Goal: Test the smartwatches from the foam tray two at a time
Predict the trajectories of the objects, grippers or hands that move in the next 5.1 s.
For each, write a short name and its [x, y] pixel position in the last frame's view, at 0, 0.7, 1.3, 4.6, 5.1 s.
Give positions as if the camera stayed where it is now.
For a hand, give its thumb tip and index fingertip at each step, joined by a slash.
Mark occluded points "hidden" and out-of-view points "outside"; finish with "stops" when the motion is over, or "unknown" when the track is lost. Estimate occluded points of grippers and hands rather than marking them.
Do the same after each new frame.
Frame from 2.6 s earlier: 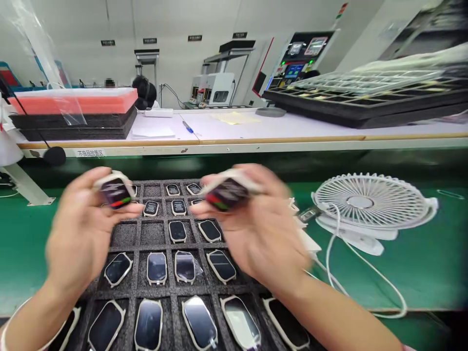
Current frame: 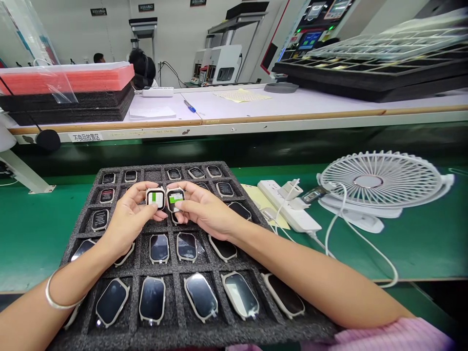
right hand: [173, 207]/[168, 190] [174, 193]/[170, 187] [177, 203]/[170, 189] unknown

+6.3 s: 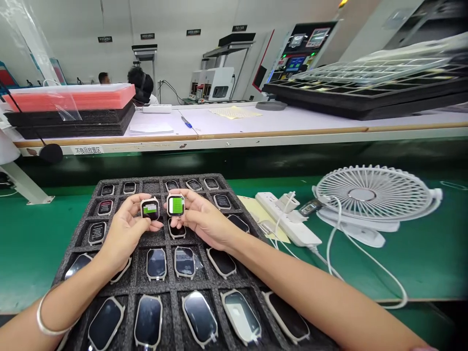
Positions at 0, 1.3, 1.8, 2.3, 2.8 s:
silver-cased smartwatch: [150, 209] [152, 209] [151, 209] [149, 214] [140, 198]
left hand: [155, 219]/[149, 199] [155, 213]/[150, 198] [151, 209]/[150, 197] [151, 205]/[149, 202] [153, 210]/[140, 184]
right hand: [180, 220]/[170, 195] [183, 189]/[177, 196] [179, 196]/[176, 195] [177, 199]/[174, 197] [168, 224]/[163, 194]

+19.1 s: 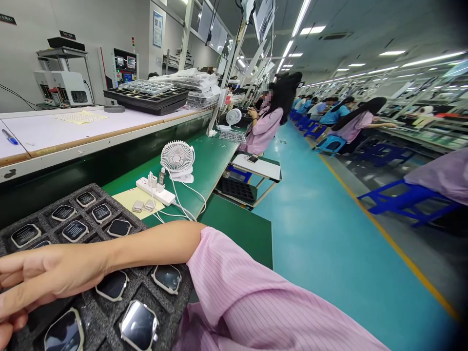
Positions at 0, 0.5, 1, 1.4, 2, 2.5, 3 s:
silver-cased smartwatch: hidden hidden [4, 277] outside outside stops

